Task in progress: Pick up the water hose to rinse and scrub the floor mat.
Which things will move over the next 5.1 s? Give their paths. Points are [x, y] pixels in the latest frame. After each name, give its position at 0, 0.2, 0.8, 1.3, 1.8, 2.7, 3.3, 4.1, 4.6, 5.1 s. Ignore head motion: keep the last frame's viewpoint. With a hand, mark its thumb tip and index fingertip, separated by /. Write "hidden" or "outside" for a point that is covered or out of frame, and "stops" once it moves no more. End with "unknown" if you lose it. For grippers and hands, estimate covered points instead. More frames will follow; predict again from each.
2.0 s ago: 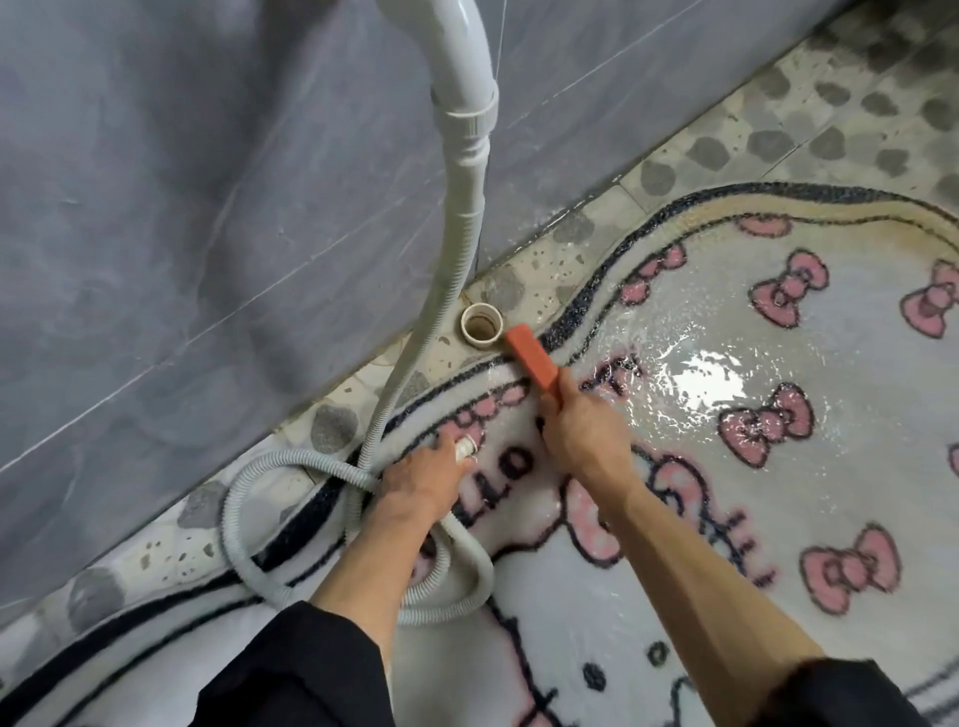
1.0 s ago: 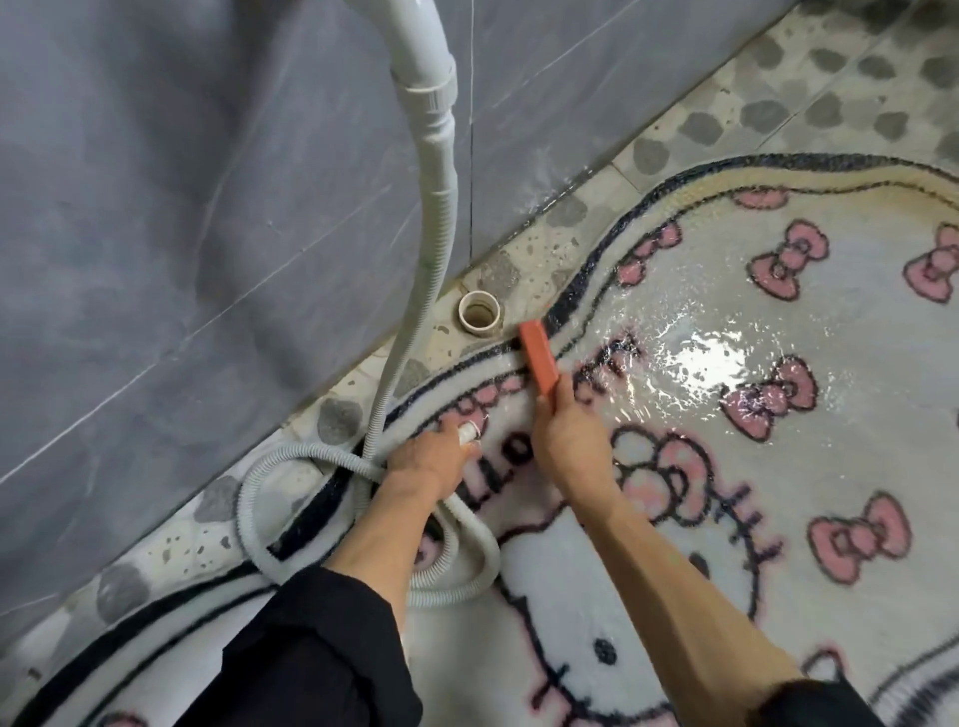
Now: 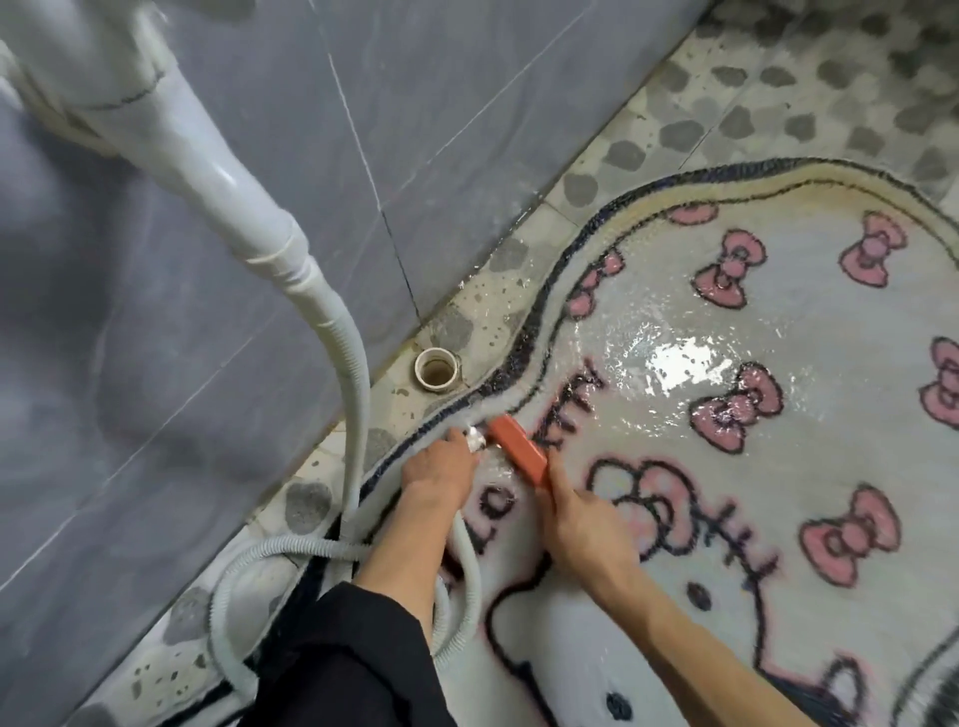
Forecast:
orange scrub brush: [518, 448] [540, 346] [542, 405] [559, 346] [593, 295] [581, 289] [752, 299] [645, 262] [622, 232] [631, 210]
white corrugated water hose: [472, 439] [473, 439] [486, 410] [491, 390] [491, 391] [490, 390] [547, 275] [586, 257] [572, 262] [575, 271]
left hand: [474, 449]/[448, 438] [474, 445]/[445, 436] [491, 415]/[458, 407] [500, 395]/[466, 387] [497, 395]/[466, 381] [499, 391]/[470, 387] [581, 270]/[525, 286] [596, 249]/[569, 274] [585, 281]/[547, 271] [576, 284]/[555, 275]
right hand: [540, 485]/[550, 440] [556, 380]/[571, 351] [562, 443]/[573, 403] [583, 369]/[592, 341] [607, 324]/[621, 301] [589, 318]/[599, 296] [761, 333]/[747, 326] [666, 298]/[664, 250] [650, 277]/[642, 225] [660, 225]/[652, 187]

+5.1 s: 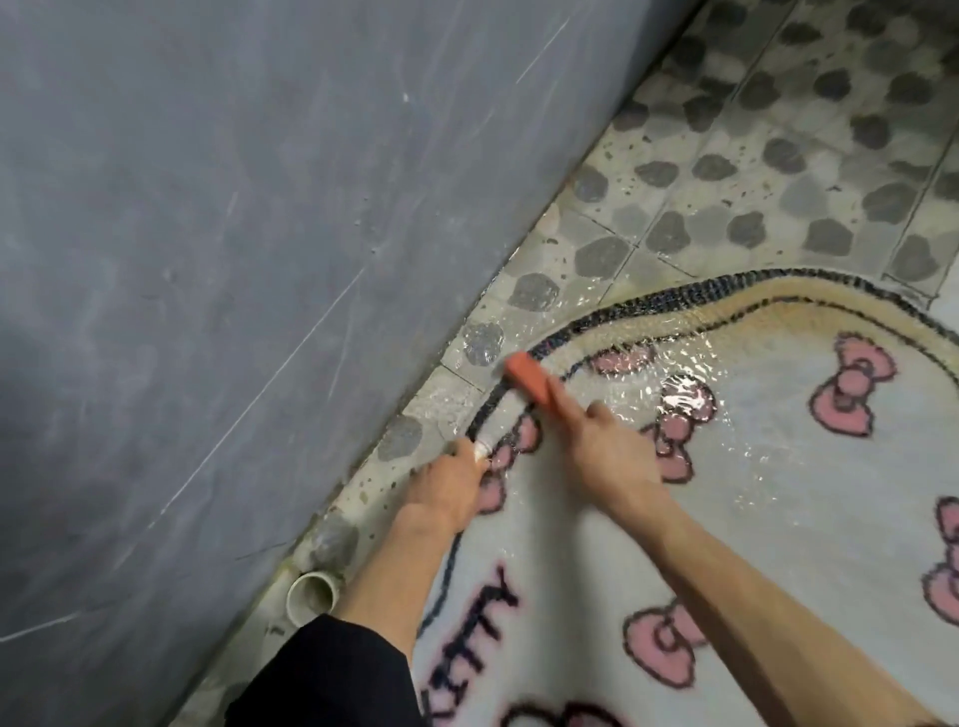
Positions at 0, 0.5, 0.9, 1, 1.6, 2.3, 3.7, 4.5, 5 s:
orange scrub brush: [532, 382] [560, 337] [589, 335] [524, 410] [558, 362] [545, 439] [569, 351] [661, 333] [571, 382]
white corrugated water hose: [478, 451] [483, 448] [482, 446] [481, 446] [480, 448] [480, 447] [482, 445] [550, 376] [537, 395]
left hand: [477, 472]/[456, 455] [469, 466]/[458, 452] [472, 474]/[460, 450] [473, 470]/[462, 454] [457, 470]/[457, 448] [463, 463]/[460, 448] [460, 465]/[457, 447] [555, 382]/[530, 378] [534, 408]/[523, 396]
right hand: [567, 401]/[554, 352] [571, 381]/[573, 333] [599, 380]/[602, 333] [553, 467]/[545, 407] [589, 400]/[575, 352] [593, 480]/[571, 424] [586, 400]/[588, 348] [661, 384]/[678, 332] [623, 438]/[599, 370]

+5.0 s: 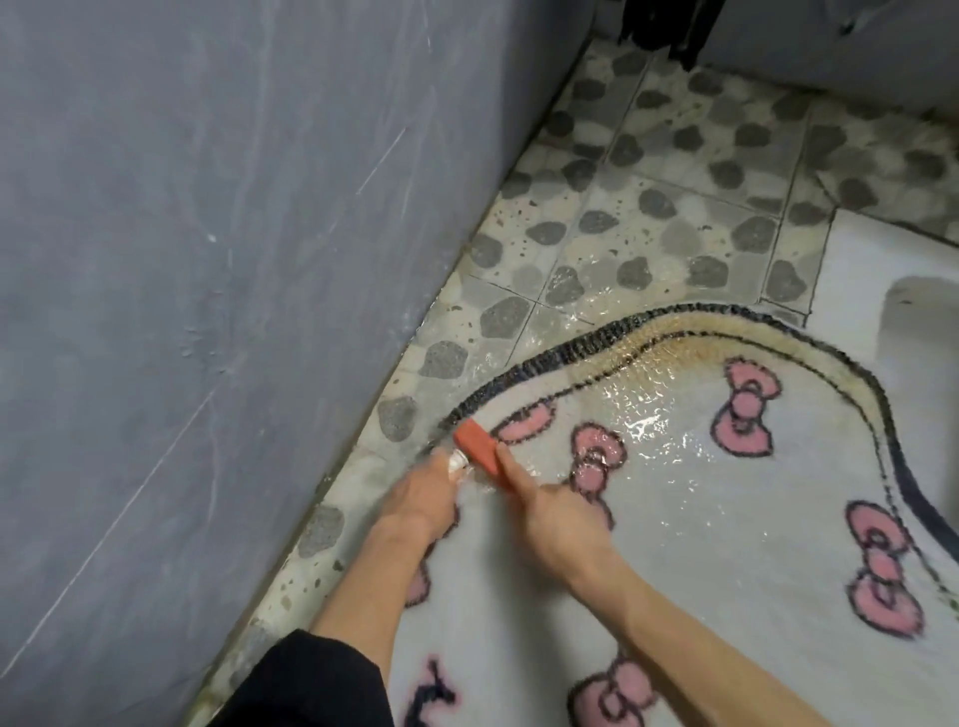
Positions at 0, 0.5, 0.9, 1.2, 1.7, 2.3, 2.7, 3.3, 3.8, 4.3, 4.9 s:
orange scrub brush: [481, 448] [579, 370] [594, 349] [514, 422] [620, 345] [486, 442] [479, 448] [526, 401] [545, 371] [667, 405] [661, 441]
white corrugated water hose: [457, 463] [462, 460] [461, 459] [460, 461] [464, 457] [462, 455] [449, 470] [404, 525] [404, 517] [487, 455] [548, 410]
left hand: [454, 478]/[444, 466] [456, 468]/[444, 462] [456, 468]/[444, 462] [453, 477]/[440, 457] [456, 468]/[443, 463] [448, 486]/[439, 452] [443, 489]/[428, 472] [395, 563]/[389, 531] [378, 557]/[378, 513] [504, 449]/[458, 450] [569, 416]/[538, 412]
right hand: [539, 497]/[506, 432] [600, 417]/[591, 351] [612, 391]/[611, 340] [555, 458]/[531, 404] [618, 386]/[630, 330] [539, 484]/[509, 423] [520, 497]/[499, 435] [561, 446]/[532, 387] [571, 400]/[565, 356] [664, 444]/[680, 401] [679, 480]/[682, 449]

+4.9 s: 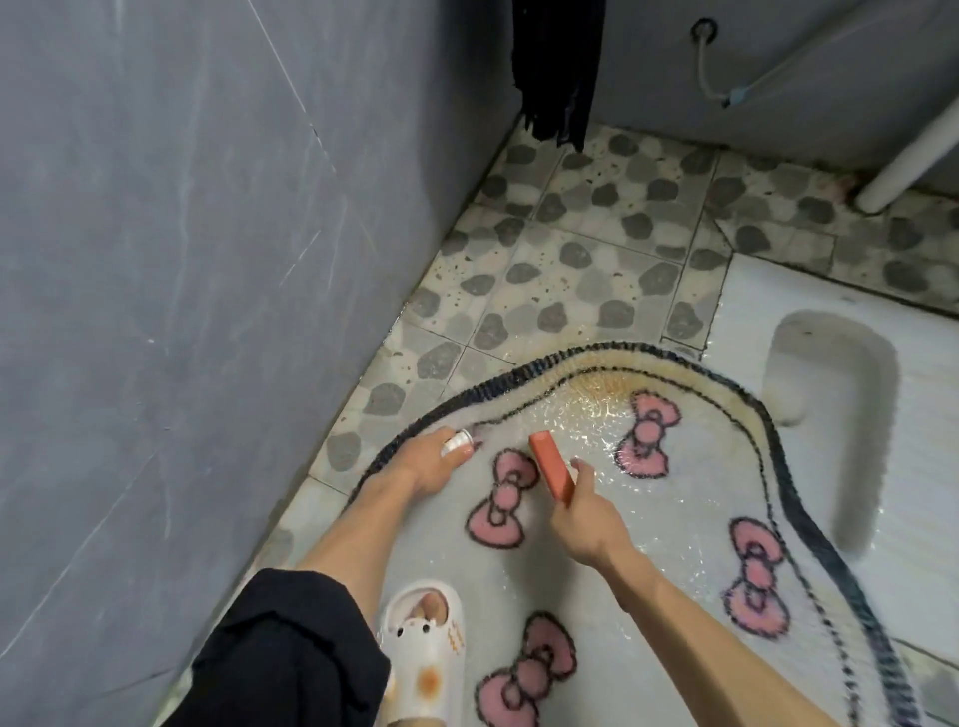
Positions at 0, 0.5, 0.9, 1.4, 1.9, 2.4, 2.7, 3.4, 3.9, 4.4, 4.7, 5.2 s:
orange scrub brush: [551, 466] [505, 364] [480, 378] [524, 375] [490, 419] [565, 355] [522, 389] [506, 412] [548, 372] [577, 355] [609, 352] [553, 380]
left hand: [470, 448]/[452, 443] [456, 425]/[438, 432] [473, 430]/[434, 443] [469, 435]/[431, 434] [475, 436]/[434, 437] [477, 432]/[435, 439] [464, 443]/[434, 436] [467, 436]/[435, 423] [474, 432]/[433, 435] [459, 440]/[432, 431] [464, 437]/[433, 434] [477, 434]/[436, 442]
right hand: [562, 500]/[572, 473] [515, 378]/[525, 354] [491, 404]/[500, 369] [524, 402]/[541, 370] [506, 456]/[504, 405] [571, 375]/[576, 344] [541, 410]/[537, 374] [521, 437]/[520, 401] [555, 394]/[557, 364] [584, 374]/[600, 352] [617, 374]/[630, 349] [552, 403]/[568, 373]

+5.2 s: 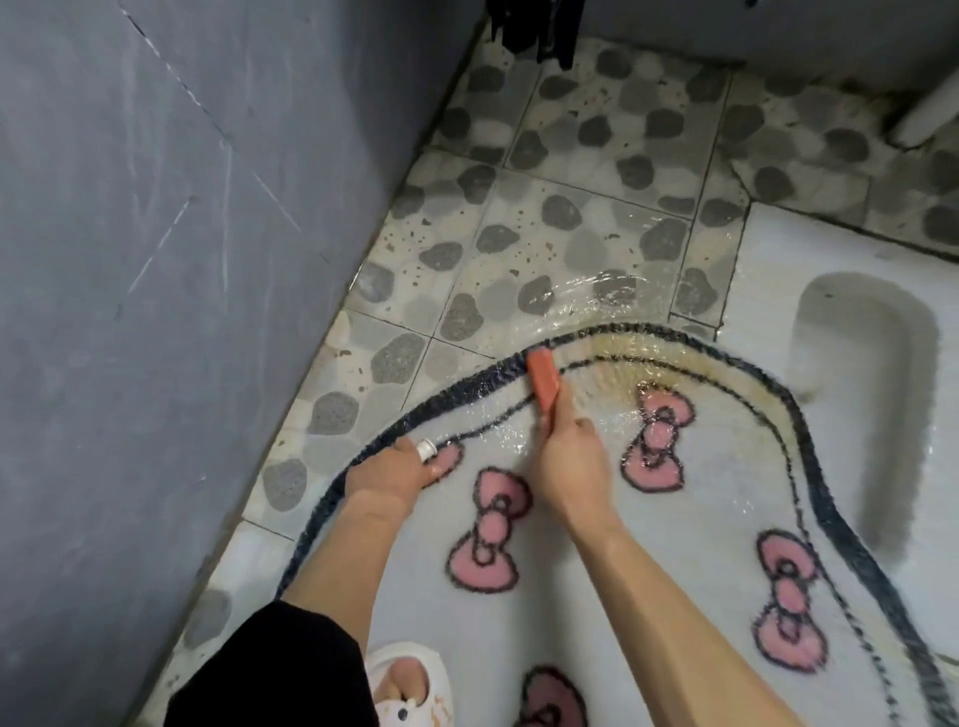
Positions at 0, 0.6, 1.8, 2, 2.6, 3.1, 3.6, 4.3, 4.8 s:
orange scrub brush: [544, 382] [594, 338] [607, 324] [551, 436] [596, 316] [554, 366] [563, 421] [630, 371] [644, 432]
white corrugated water hose: [426, 450] [426, 452] [490, 432] [491, 430] [493, 432] [494, 430] [492, 430] [492, 429] [570, 392]
left hand: [452, 452]/[402, 463] [435, 464]/[402, 460] [486, 454]/[472, 446] [483, 449]/[473, 445] [485, 453]/[473, 445] [489, 441]/[473, 440] [486, 449]/[475, 442] [497, 436]/[475, 441] [599, 389]/[561, 394]
right hand: [544, 414]/[563, 372] [604, 368]/[616, 332] [613, 352]/[632, 310] [586, 480]/[579, 415] [595, 342]/[611, 306] [562, 401]/[574, 353] [597, 463]/[593, 401] [642, 404]/[660, 361] [641, 471]/[670, 422]

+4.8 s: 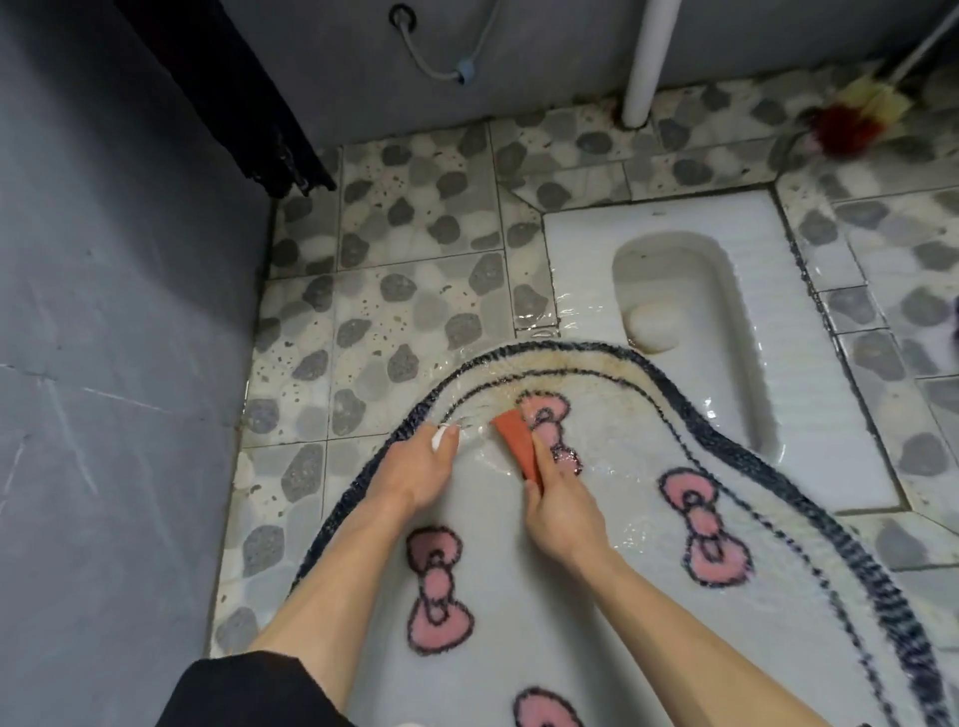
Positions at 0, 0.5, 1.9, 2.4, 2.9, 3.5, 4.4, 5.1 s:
orange scrub brush: [517, 441] [503, 426] [523, 335] [508, 415] [485, 449] [456, 366] [466, 397] [508, 376]
white corrugated water hose: [439, 438] [441, 450] [449, 444] [448, 447] [448, 446] [451, 443] [448, 443] [496, 434]
left hand: [455, 426]/[439, 441] [449, 446]/[430, 455] [451, 458]/[434, 450] [458, 451]/[435, 450] [444, 458]/[430, 444] [460, 449]/[436, 447] [457, 445]/[431, 440] [509, 431]/[494, 442]
right hand: [528, 475]/[534, 423] [521, 461]/[519, 407] [526, 360]/[540, 321] [513, 448]/[520, 400] [499, 468]/[500, 425] [471, 383]/[470, 348] [479, 414]/[476, 377] [515, 397]/[514, 355]

